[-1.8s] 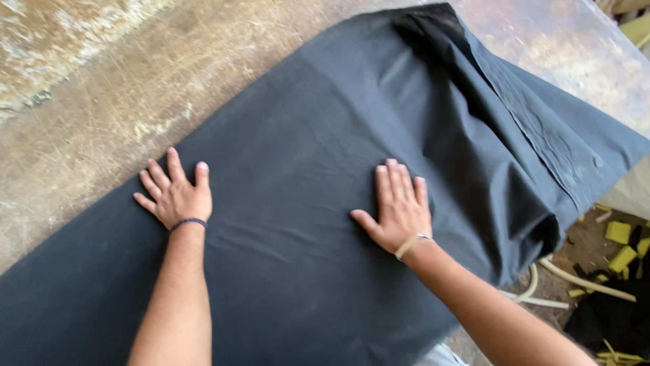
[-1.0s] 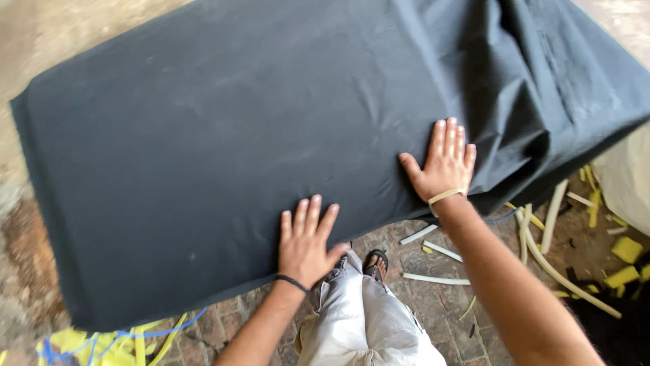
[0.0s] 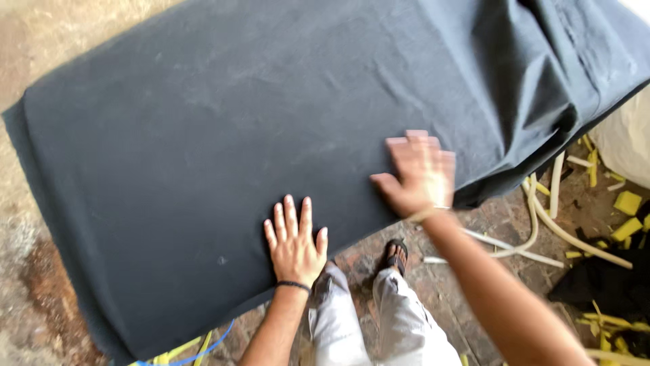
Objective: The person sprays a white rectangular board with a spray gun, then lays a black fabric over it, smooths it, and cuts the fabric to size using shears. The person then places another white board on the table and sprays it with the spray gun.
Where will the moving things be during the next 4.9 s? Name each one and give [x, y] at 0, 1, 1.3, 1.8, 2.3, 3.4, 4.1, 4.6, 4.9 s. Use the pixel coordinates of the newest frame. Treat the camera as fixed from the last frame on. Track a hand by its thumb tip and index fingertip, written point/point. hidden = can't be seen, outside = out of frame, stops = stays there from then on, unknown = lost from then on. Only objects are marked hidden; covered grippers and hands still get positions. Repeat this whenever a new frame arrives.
black fabric sheet: [284, 147] [249, 136] [230, 151] [224, 142] [271, 126] [334, 113] [310, 143] [278, 153] [236, 152]
left hand: [324, 231]/[305, 200] [141, 275]/[85, 283] [156, 171]/[127, 147] [114, 106]/[88, 90] [120, 106]/[89, 92] [358, 65]/[324, 37] [403, 200]/[381, 168] [176, 275]/[135, 280] [168, 272]/[130, 268]
right hand: [379, 179]/[396, 142] [243, 173]/[249, 131] [162, 155]/[161, 118] [117, 104]/[122, 70] [279, 9]/outside [440, 136]/[476, 97] [428, 154]/[461, 118] [430, 142]/[452, 118] [256, 189]/[266, 148]

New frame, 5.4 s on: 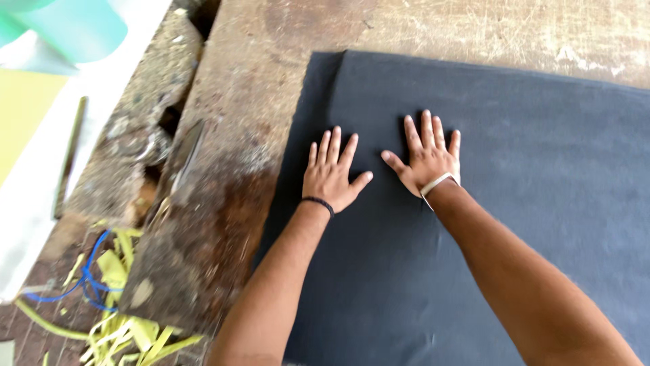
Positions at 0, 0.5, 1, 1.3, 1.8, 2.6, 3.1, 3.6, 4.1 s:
large metal shears: [179, 173] [179, 173] [179, 173] [179, 173] [179, 173] [179, 173] [179, 173] [196, 190] [234, 353]
black fabric sheet: [487, 219] [509, 214] [518, 237] [527, 254] [552, 264] [591, 330] [534, 321] [463, 285] [463, 285]
left hand: [367, 175]/[351, 134] [369, 95]/[356, 69] [360, 94]/[345, 68] [471, 165]/[452, 123] [578, 222]/[576, 173] [340, 360]/[335, 318] [291, 348]/[294, 328] [229, 210]/[213, 187] [267, 319]/[289, 304]
right hand: [382, 152]/[408, 115] [375, 105]/[403, 73] [632, 133]/outside outside outside outside/[369, 338] outside/[300, 336] [285, 347]/[297, 305] outside/[273, 356]

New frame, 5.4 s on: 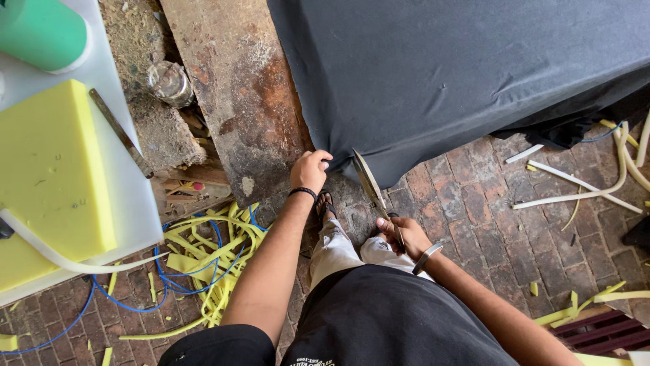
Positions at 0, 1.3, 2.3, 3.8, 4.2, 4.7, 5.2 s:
large metal shears: [378, 199] [322, 62] [396, 65] outside outside outside outside
black fabric sheet: [462, 66] outside outside outside outside outside outside
narrow black fabric strip: hidden [287, 56] [305, 57] hidden [349, 37] stops
left hand: [324, 163]/[328, 158] [330, 174]/[328, 167] [331, 177]/[330, 172] outside outside outside outside
right hand: [378, 220]/[383, 235] [320, 78]/[331, 96] [388, 92]/[396, 111] outside outside outside outside

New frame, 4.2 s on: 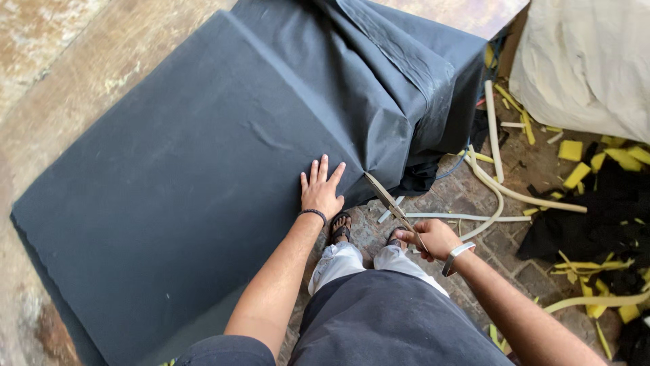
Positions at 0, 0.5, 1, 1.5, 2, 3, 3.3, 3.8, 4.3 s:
large metal shears: [392, 206] [400, 201] [410, 208] [390, 190] [376, 170] [328, 118] [324, 110] [317, 77] [297, 54]
black fabric sheet: [193, 178] [203, 186] [200, 188] [200, 174] [199, 162] [189, 148] [188, 139] [198, 160] [196, 163]
left hand: [340, 199]/[342, 162] [347, 198]/[342, 163] [338, 176]/[335, 169] [338, 152]/[333, 155] [372, 107]/[361, 101] [384, 88]/[369, 103] [387, 79]/[371, 97] [289, 97]/[246, 81] [293, 104]/[248, 89]
right hand: [396, 232]/[413, 248] [403, 231]/[424, 237] [419, 238]/[440, 237] [390, 216]/[412, 219] [375, 194]/[396, 198] [342, 154]/[362, 156] [347, 139]/[353, 138] [319, 97]/[339, 104] [295, 72]/[317, 81]

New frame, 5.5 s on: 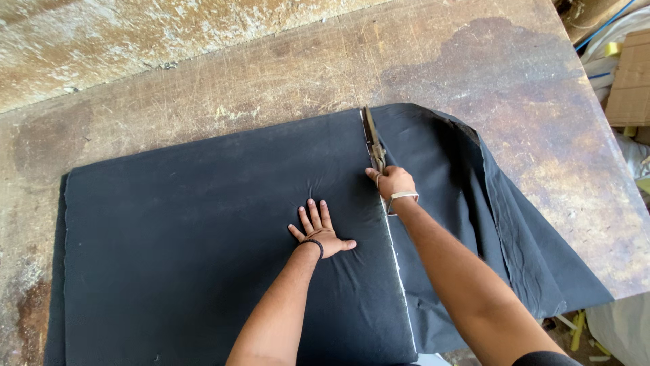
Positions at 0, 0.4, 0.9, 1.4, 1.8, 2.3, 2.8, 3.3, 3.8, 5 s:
large metal shears: [375, 148] [444, 218] [454, 267] [452, 341] outside outside outside outside outside outside
black fabric sheet: [229, 249] [224, 253] [196, 274] [236, 319] [269, 328] [284, 321] [251, 296] [222, 277] [222, 266] [123, 282]
large black fabric offcut: [472, 224] [477, 227] [458, 242] [446, 247] [440, 262] [441, 271] [419, 262] [410, 254] [375, 317] outside
left hand: [355, 245]/[321, 202] [355, 247]/[318, 205] [341, 306]/[312, 268] [401, 364]/outside outside outside outside outside outside outside
right hand: [367, 171]/[380, 180] [434, 242]/[448, 249] [448, 294]/[456, 303] outside outside outside outside outside outside outside

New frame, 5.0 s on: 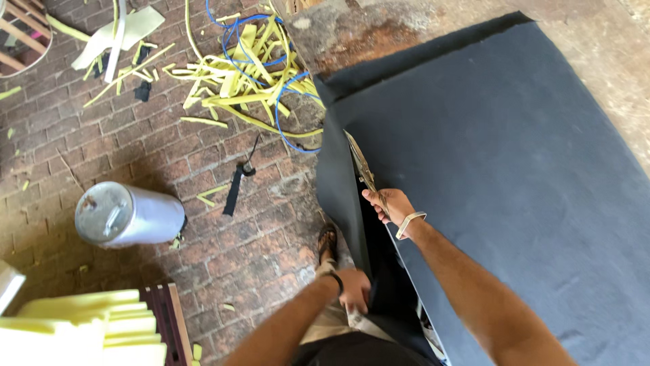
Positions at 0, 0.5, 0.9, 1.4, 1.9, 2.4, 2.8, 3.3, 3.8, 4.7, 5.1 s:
large metal shears: [366, 175] [354, 169] [378, 218] [367, 181] [351, 158] [342, 147] [342, 151] [334, 115] [340, 156] outside outside
black fabric sheet: [503, 188] [501, 206] [511, 208] stops
large black fabric offcut: [391, 295] [366, 289] [365, 273] [365, 243] [388, 281] [367, 268] [365, 258] [363, 249] [374, 284] outside outside
narrow black fabric strip: [416, 56] [416, 56] [416, 56] [416, 56] [383, 38] [380, 34] [375, 23] [384, 14] [394, 21] [297, 328] outside
left hand: [364, 312]/[360, 309] [348, 288]/[349, 283] [344, 201]/[348, 199] [326, 166]/[326, 162] [339, 106]/[332, 89] [333, 112]/[333, 110] [332, 101]/[337, 99] [343, 96]/[352, 90] [355, 89]/[358, 89] [286, 339]/[303, 343] outside
right hand: [364, 191]/[376, 207] [352, 191]/[356, 206] [373, 243]/[382, 258] [358, 206]/[378, 215] [333, 176]/[354, 191] [324, 167]/[348, 179] [325, 171]/[356, 178] [315, 134]/[337, 148] [322, 175]/[331, 192] [287, 360]/outside outside

